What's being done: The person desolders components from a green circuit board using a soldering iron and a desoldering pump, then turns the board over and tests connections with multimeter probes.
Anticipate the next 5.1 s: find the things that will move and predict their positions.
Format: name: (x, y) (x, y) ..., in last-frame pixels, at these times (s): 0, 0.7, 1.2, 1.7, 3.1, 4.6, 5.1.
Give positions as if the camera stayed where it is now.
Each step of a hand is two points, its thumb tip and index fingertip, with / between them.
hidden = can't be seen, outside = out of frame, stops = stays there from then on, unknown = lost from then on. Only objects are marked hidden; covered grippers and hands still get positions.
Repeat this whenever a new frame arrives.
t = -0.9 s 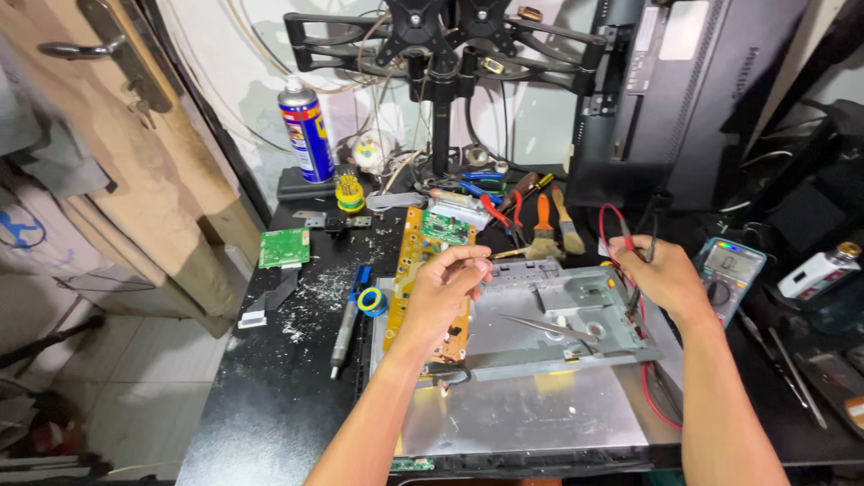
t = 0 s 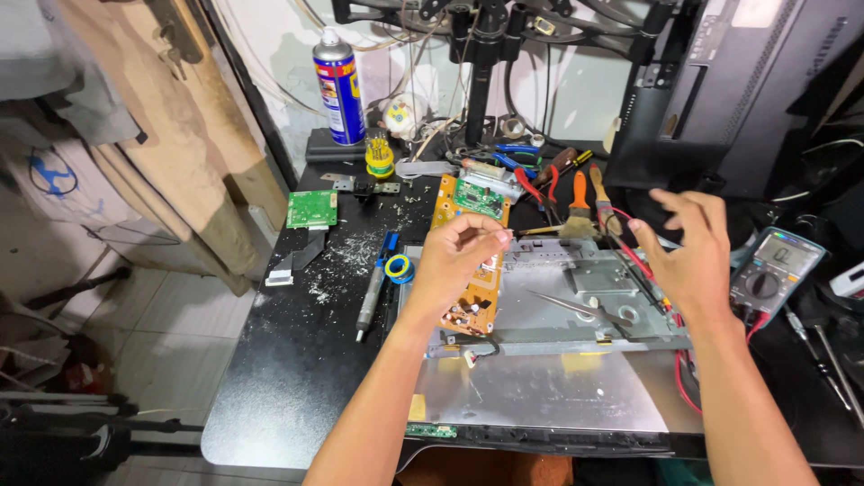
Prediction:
orange circuit board with green module: (467, 259) (470, 253) (467, 240) (443, 193) (416, 183) (404, 185) (436, 210)
small electronic component: (512, 235) (498, 222) (507, 186) (512, 207) (494, 229) (496, 312) (528, 231)
left hand: (500, 237)/(501, 234) (459, 216)/(451, 204) (446, 220)/(442, 224) (409, 188)/(415, 183) (381, 186)/(387, 179) (369, 188)/(373, 184) (400, 194)/(407, 196)
right hand: (631, 224)/(666, 186) (505, 230)/(500, 214) (516, 207)/(509, 190) (519, 219)/(522, 203) (502, 238)/(500, 222) (507, 311)/(500, 306) (537, 236)/(541, 228)

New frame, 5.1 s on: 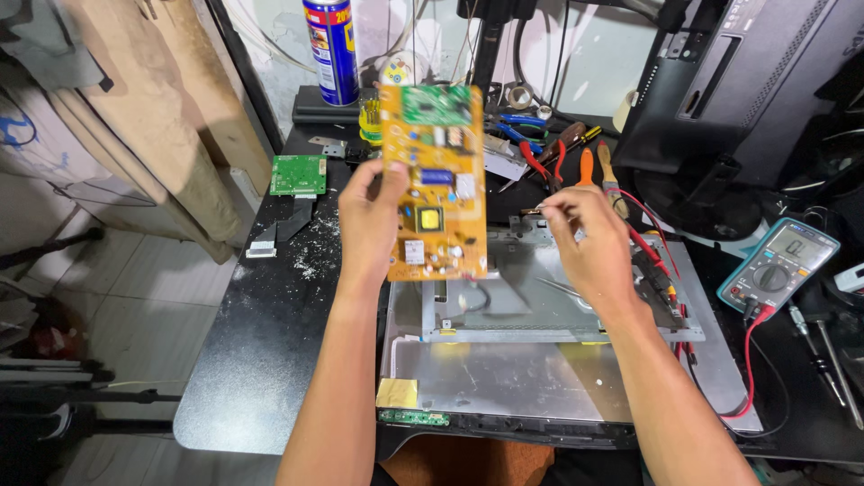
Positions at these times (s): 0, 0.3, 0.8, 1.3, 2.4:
orange circuit board with green module: (433, 182) (476, 222) (475, 235) (485, 240) (485, 240)
small electronic component: (532, 211) (535, 212) (514, 219) (506, 207) (510, 208)
left hand: (394, 163)/(401, 166) (450, 194)/(454, 196) (458, 209)/(444, 212) (499, 218)/(501, 207) (498, 217)/(506, 193)
right hand: (542, 216)/(546, 207) (546, 214)/(557, 208) (524, 227)/(533, 218) (513, 218)/(517, 204) (525, 219)/(522, 205)

